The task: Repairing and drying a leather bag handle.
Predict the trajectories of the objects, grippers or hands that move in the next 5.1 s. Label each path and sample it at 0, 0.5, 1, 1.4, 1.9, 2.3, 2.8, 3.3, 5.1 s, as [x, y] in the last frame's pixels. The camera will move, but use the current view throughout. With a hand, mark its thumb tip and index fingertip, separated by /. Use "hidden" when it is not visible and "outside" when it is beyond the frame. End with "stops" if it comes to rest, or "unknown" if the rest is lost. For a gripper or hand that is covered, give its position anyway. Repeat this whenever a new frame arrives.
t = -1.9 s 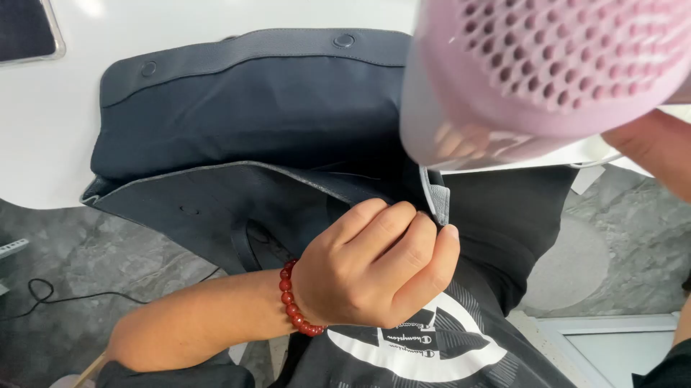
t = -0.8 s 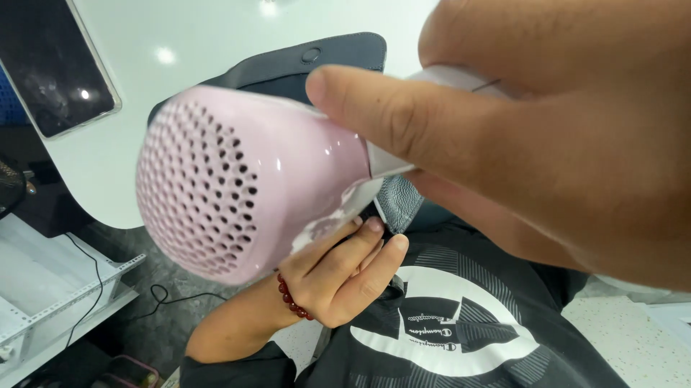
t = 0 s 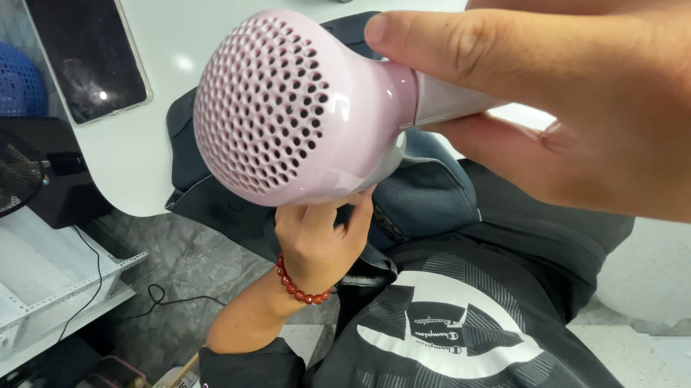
pink and white hair dryer: [340, 113] [343, 65] [363, 58] [377, 54] [338, 21] [338, 13] [343, 12] [335, 14] outside
dark blue leather bag: [383, 194] [346, 174] [296, 163] [292, 164] [298, 159] [311, 161] [329, 167] [333, 168] [321, 159]
left hand: [365, 183]/[353, 188] [353, 163]/[338, 172] [357, 169]/[344, 174] [349, 162]/[342, 158] [350, 166]/[347, 164] [355, 168]/[351, 169] [348, 166]/[346, 175] [343, 170]/[342, 184] [328, 135]/[319, 138]
right hand: [435, 124]/[378, 30] [439, 81]/[402, 5] unknown

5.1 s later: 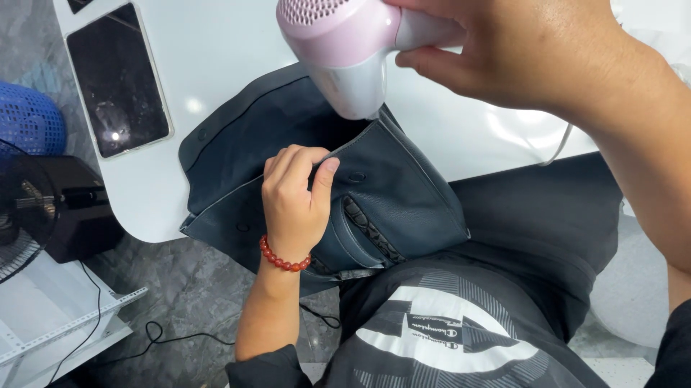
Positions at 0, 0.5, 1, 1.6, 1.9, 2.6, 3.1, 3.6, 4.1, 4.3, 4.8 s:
pink and white hair dryer: [356, 41] [362, 29] [358, 42] [329, 81] [326, 88] [333, 45] [327, 50] [329, 75] [324, 85] [328, 70] [328, 119]
dark blue leather bag: [329, 178] [329, 179] [332, 185] [339, 197] [337, 197] [330, 187] [330, 187] [331, 193] [332, 193] [332, 193] [339, 200]
left hand: [336, 158]/[327, 160] [322, 181]/[318, 184] [326, 208]/[321, 202] [340, 215]/[327, 206] [343, 214]/[328, 207] [350, 215]/[335, 211] [351, 217]/[337, 214] stops
right hand: [412, 59]/[406, 6] [420, 53]/[438, 7] [409, 72]/[396, 7] [398, 89]/[364, 29] [400, 86]/[361, 29] [404, 71]/[374, 9] [397, 68]/[369, 9] [400, 81]/[367, 32] [401, 87]/[359, 42] [402, 76]/[361, 25] [412, 118]/[361, 69]

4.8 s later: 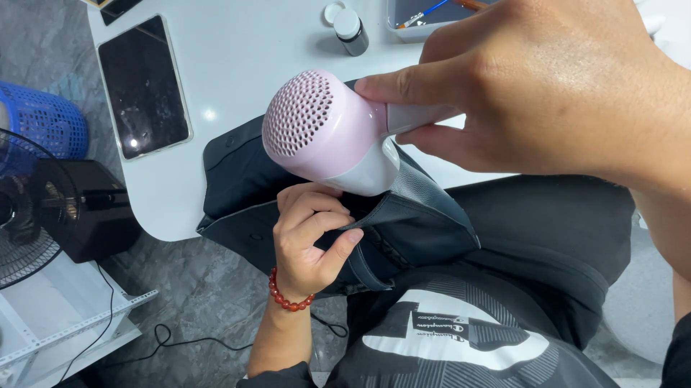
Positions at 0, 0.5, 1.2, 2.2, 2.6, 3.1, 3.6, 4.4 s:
pink and white hair dryer: [341, 131] [343, 99] [360, 90] [357, 96] [383, 74] [447, 61] [396, 61] [404, 89]
dark blue leather bag: [348, 209] [346, 206] [345, 204] [338, 201] [318, 205] [302, 209] [309, 205] [305, 214]
left hand: [361, 231]/[348, 224] [364, 234]/[350, 228] [365, 236]/[351, 230] [371, 241]/[358, 236] [393, 250]/[370, 247] [406, 248]/[385, 235] [312, 252]/[296, 238] [328, 267]/[315, 262]
right hand: [419, 131]/[372, 86] [410, 105]/[372, 61] [421, 102]/[395, 53] [432, 109]/[398, 48] [450, 99]/[422, 33] [499, 85]/[480, 15] [452, 80]/[446, 12] [457, 81]/[432, 17]

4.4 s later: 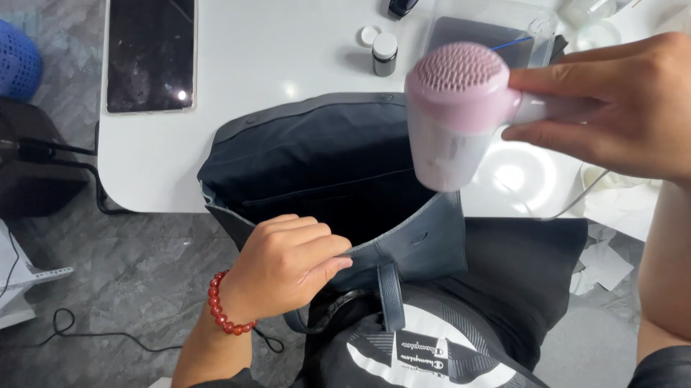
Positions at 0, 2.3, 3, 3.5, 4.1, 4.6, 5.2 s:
pink and white hair dryer: [464, 113] [570, 209] [577, 226] [570, 227] [569, 236] [562, 236] [571, 219]
dark blue leather bag: [340, 205] [323, 208] [335, 197] [335, 197] [329, 198] [328, 200] [327, 204]
left hand: [351, 262]/[340, 255] [358, 313]/[358, 278] [325, 306]/[324, 291] [356, 309]/[349, 285] [387, 322]/[350, 281] [377, 314]/[355, 283] [329, 283]/[343, 283]
right hand: [514, 118]/[513, 59] [591, 231]/[577, 215] [585, 244]/[581, 227] [590, 247]/[579, 212] [585, 242]/[573, 223] [566, 239]/[562, 221] [586, 237]/[575, 217]

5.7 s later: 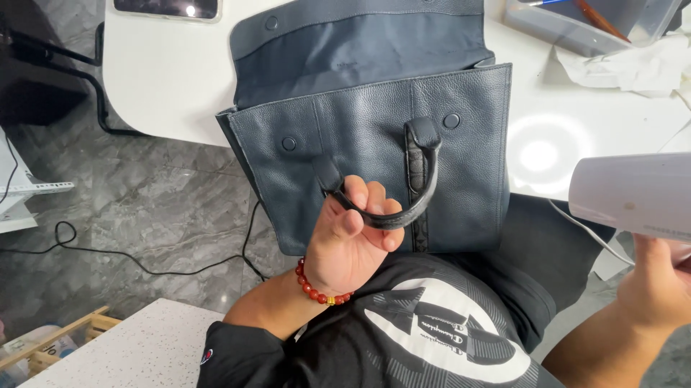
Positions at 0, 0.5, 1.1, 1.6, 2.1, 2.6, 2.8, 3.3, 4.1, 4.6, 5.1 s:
pink and white hair dryer: [639, 196] [642, 206] [647, 205] [659, 173] [649, 164] [590, 269] [587, 259] [622, 188] [528, 192] [513, 202] [531, 194]
dark blue leather bag: [369, 135] [377, 133] [383, 126] [388, 121] [393, 117] [393, 112] [393, 113] [392, 121] stops
left hand: [352, 217]/[360, 205] [322, 198]/[340, 196] [305, 201]/[325, 202] [300, 205]/[318, 206] [302, 229]/[316, 200] [325, 248]/[325, 210] [324, 257]/[328, 219] [301, 261]/[308, 228] [366, 151]/[365, 96] [329, 126]/[355, 72] [323, 158]/[353, 97]
right hand: [635, 218]/[640, 205] [637, 222]/[642, 210] [647, 222]/[647, 211] [645, 204]/[660, 195] [628, 195]/[660, 177] [592, 232]/[620, 223] [579, 239]/[604, 229] [596, 201]/[607, 194] [534, 203]/[559, 193] [532, 203]/[549, 189] [546, 201]/[564, 192]

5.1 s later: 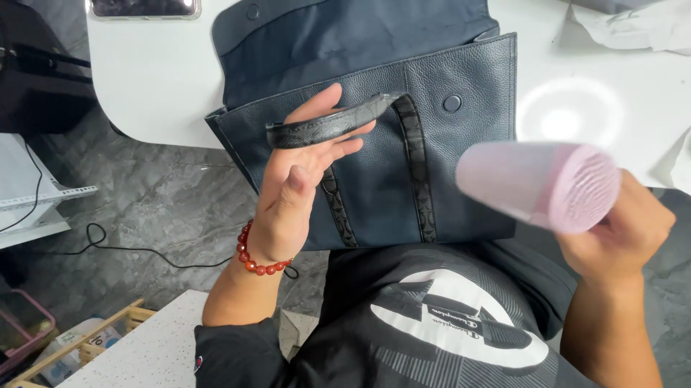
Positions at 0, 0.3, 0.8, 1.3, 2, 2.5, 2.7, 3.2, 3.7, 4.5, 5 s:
pink and white hair dryer: [542, 185] [452, 229] [523, 190] [532, 202] [553, 197] [559, 217] [564, 217] [643, 124] [613, 119] [562, 83] [562, 83]
dark blue leather bag: [369, 124] [378, 121] [378, 120] [379, 120] [375, 118] [380, 116] [379, 118] [368, 124] [371, 131] [375, 109] [376, 103]
left hand: [297, 175]/[334, 101] [298, 187]/[344, 120] [332, 147]/[288, 116] [311, 91]/[298, 69] [296, 46]/[295, 18] [280, 96]/[287, 67] [278, 107]/[286, 79] [267, 126]/[270, 92] [261, 164]/[270, 143] [264, 186]/[271, 171] [273, 182]/[254, 149]
right hand: [558, 192]/[578, 182] [484, 218]/[489, 196] [535, 190]/[560, 178] [544, 198]/[566, 183] [543, 198]/[584, 174] [553, 200]/[582, 187] [552, 207]/[581, 189] [599, 190]/[636, 156] [596, 172]/[637, 151] [405, 157]/[397, 144] [414, 157]/[404, 154]

